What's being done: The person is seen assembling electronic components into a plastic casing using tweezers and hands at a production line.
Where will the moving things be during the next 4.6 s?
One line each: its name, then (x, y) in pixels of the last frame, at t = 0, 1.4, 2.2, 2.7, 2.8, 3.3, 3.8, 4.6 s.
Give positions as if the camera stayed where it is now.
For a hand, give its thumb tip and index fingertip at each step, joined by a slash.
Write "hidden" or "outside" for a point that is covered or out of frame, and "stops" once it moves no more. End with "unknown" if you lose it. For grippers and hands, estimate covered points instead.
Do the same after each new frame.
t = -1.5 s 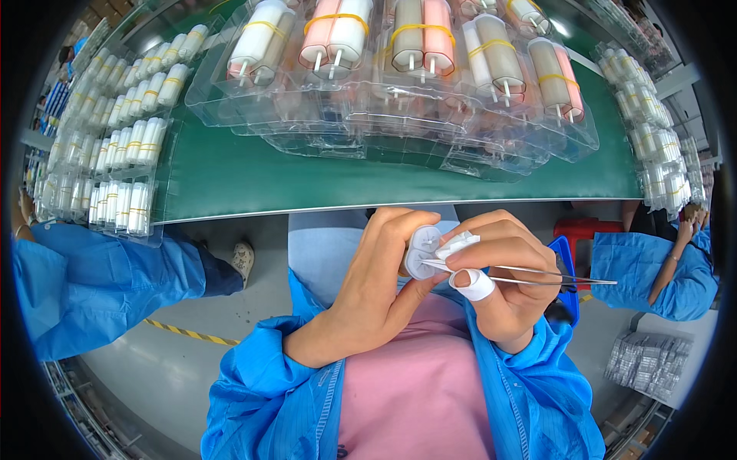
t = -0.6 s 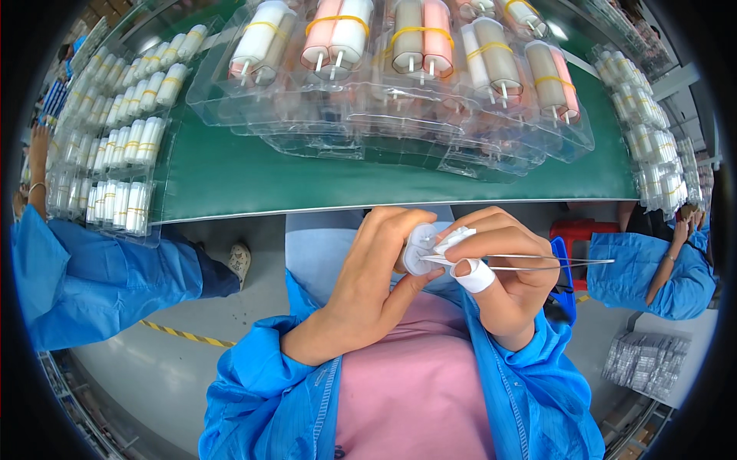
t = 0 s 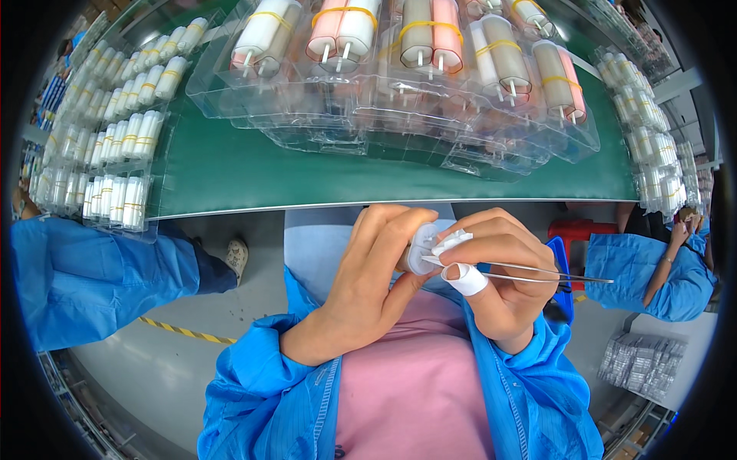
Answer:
metal tweezers with white tips: (518, 273) (519, 280) (582, 166) (581, 167) (582, 165) (582, 166) (620, 216) (506, 274)
rubber-banded bundle of three plastic tubes: (423, 250) (416, 250) outside hidden hidden hidden hidden hidden
rubber-banded bundle of three plastic tubes: hidden outside outside outside outside hidden (385, 239) (410, 272)
left hand: (421, 264)/(432, 215) (405, 265)/(417, 215) outside outside outside unknown
right hand: (439, 270)/(446, 255) (475, 280)/(492, 250) (564, 152)/(563, 150) (562, 151)/(563, 147) (563, 150)/(564, 143) (568, 151)/(566, 144) (612, 212)/(597, 188) (419, 287)/(424, 259)

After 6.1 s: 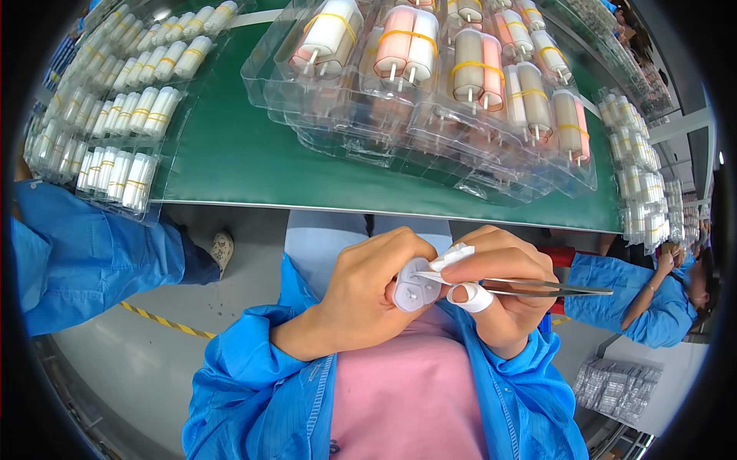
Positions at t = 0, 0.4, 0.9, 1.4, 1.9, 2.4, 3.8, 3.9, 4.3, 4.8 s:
metal tweezers with white tips: (516, 286) (513, 300) (512, 291) (513, 297) (532, 286) (522, 282) (511, 288) (509, 290) (508, 292) (506, 284)
rubber-banded bundle of three plastic tubes: (415, 285) (413, 283) (410, 285) (414, 287) (416, 270) (415, 261) stops
left hand: (443, 288)/(431, 265) (430, 279)/(424, 259) (444, 292)/(432, 267) (434, 287)/(427, 267) (431, 277)/(431, 247) (436, 278)/(413, 229) (425, 271)/(431, 231) (427, 272)/(428, 230) (429, 272)/(429, 230) (407, 263)/(423, 227)
right hand: (440, 290)/(448, 271) (431, 291)/(436, 272) (434, 295)/(443, 272) (432, 296)/(439, 277) (460, 285)/(469, 261) (455, 285)/(466, 260) (438, 290)/(444, 273) (433, 289)/(441, 273) (434, 292)/(441, 273) (429, 280)/(431, 267)

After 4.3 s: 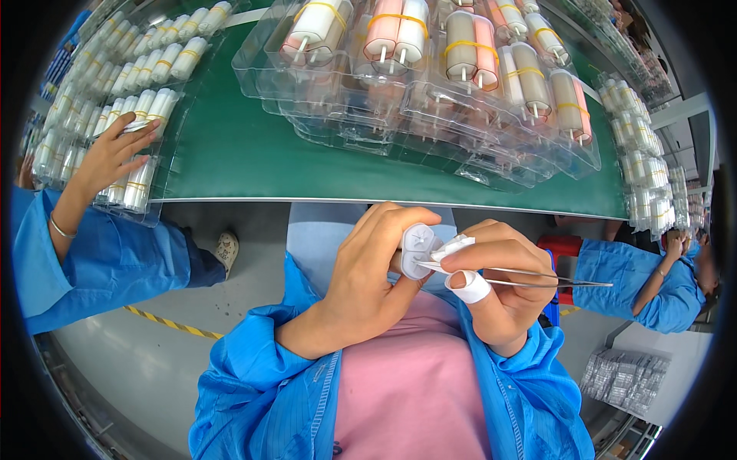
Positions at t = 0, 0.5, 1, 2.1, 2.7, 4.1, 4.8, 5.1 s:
metal tweezers with white tips: (515, 277) (512, 269) (517, 272) (525, 263) (526, 265) (523, 272) (522, 278) (521, 292)
rubber-banded bundle of three plastic tubes: (417, 252) (419, 250) (415, 251) (427, 267) stops
left hand: (433, 261)/(431, 217) (410, 253)/(425, 215) (427, 261)/(430, 218) (437, 270)/(444, 230) (446, 280)/(447, 235) (440, 280)/(444, 235) (439, 282)/(442, 239) (430, 269)/(437, 233)
right hand: (439, 279)/(444, 259) (433, 267)/(434, 254) (442, 276)/(452, 257) (454, 262)/(461, 244) (453, 267)/(461, 255) (449, 272)/(457, 255) (444, 272)/(451, 257) (439, 275)/(447, 257)

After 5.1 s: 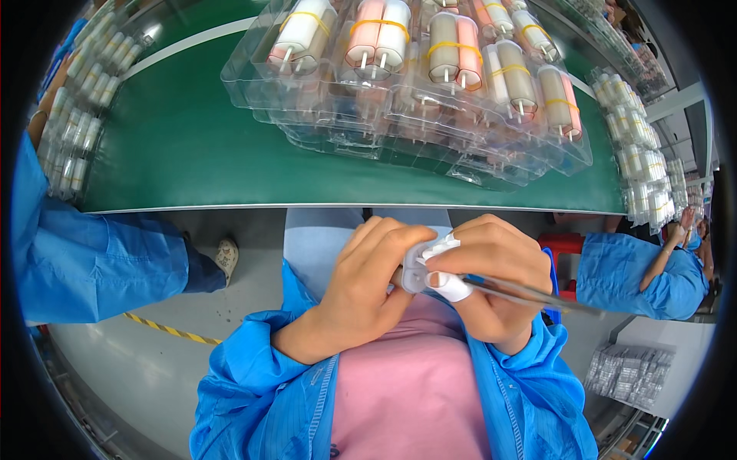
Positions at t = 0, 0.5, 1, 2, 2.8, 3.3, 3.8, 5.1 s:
metal tweezers with white tips: (512, 291) (516, 279) (515, 293) (518, 269) (375, 282) (309, 248) (354, 210) (513, 242)
rubber-banded bundle of three plastic tubes: (416, 268) (412, 271) (416, 271) (399, 273) (316, 247) (284, 235) (285, 235) (414, 231)
left hand: (423, 271)/(427, 235) (435, 285)/(434, 247) (423, 277)/(434, 237) (450, 290)/(419, 258) (369, 264)/(336, 227) (331, 247)/(302, 214) (338, 253)/(314, 211) (423, 248)/(432, 187)
right hand: (429, 276)/(435, 258) (434, 279)/(443, 257) (432, 284)/(438, 263) (456, 285)/(468, 240) (307, 300)/(304, 242) (267, 273)/(272, 217) (304, 241)/(305, 183) (434, 255)/(442, 227)

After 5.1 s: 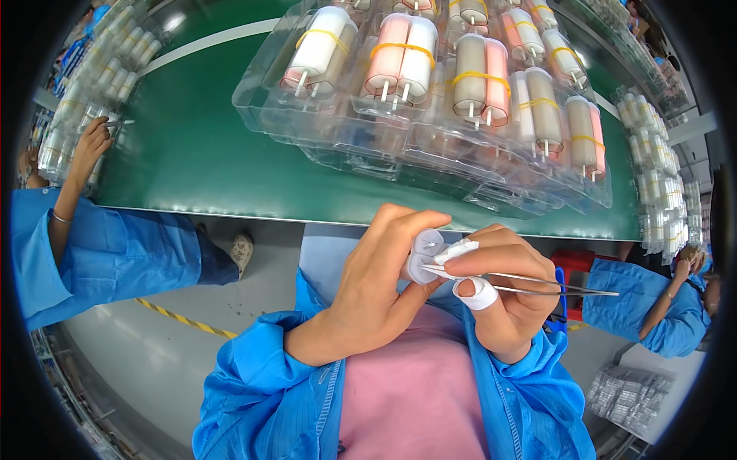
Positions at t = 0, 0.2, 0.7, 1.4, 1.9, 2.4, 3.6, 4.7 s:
rubber-banded bundle of three plastic tubes: (425, 258) (425, 257) (426, 257) (426, 258) (425, 258) (427, 262) (426, 279) (426, 277)
left hand: (433, 273)/(447, 218) (434, 272)/(446, 219) (438, 273)/(449, 218) (436, 267)/(447, 222) (440, 273)/(448, 220) (444, 284)/(449, 224) (446, 302)/(455, 239) (446, 307)/(451, 236)
right hand: (441, 288)/(451, 262) (444, 283)/(452, 261) (448, 285)/(456, 261) (445, 281)/(451, 262) (450, 281)/(460, 261) (440, 298)/(453, 261) (455, 279)/(461, 260) (452, 277)/(453, 259)

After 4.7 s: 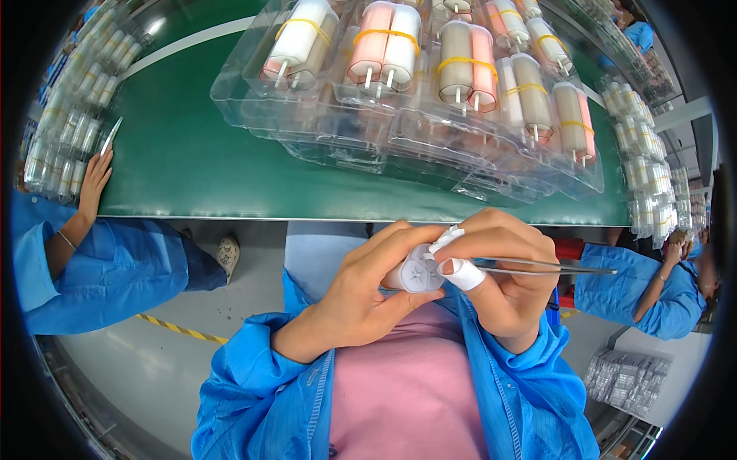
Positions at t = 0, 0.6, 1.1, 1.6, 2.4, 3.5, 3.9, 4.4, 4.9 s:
metal tweezers with white tips: (522, 266) (520, 264) (522, 271) (524, 266) (523, 252) (526, 261) (524, 260) (519, 265) (573, 225)
rubber-banded bundle of three plastic tubes: (418, 270) (417, 271) (418, 270) (418, 269) (420, 270) (422, 272) (421, 271) (416, 259) (411, 242)
left hand: (439, 300)/(442, 227) (436, 298)/(444, 221) (426, 278)/(439, 218) (431, 291)/(442, 214) (432, 288)/(444, 221) (437, 296)/(448, 213) (443, 298)/(444, 214) (417, 268)/(433, 204) (452, 283)/(444, 181)
right hand: (446, 269)/(445, 250) (448, 267)/(451, 249) (441, 269)/(444, 253) (453, 266)/(457, 249) (454, 259)/(454, 246) (454, 266)/(460, 247) (450, 267)/(452, 250) (441, 255)/(441, 241) (507, 231)/(507, 207)

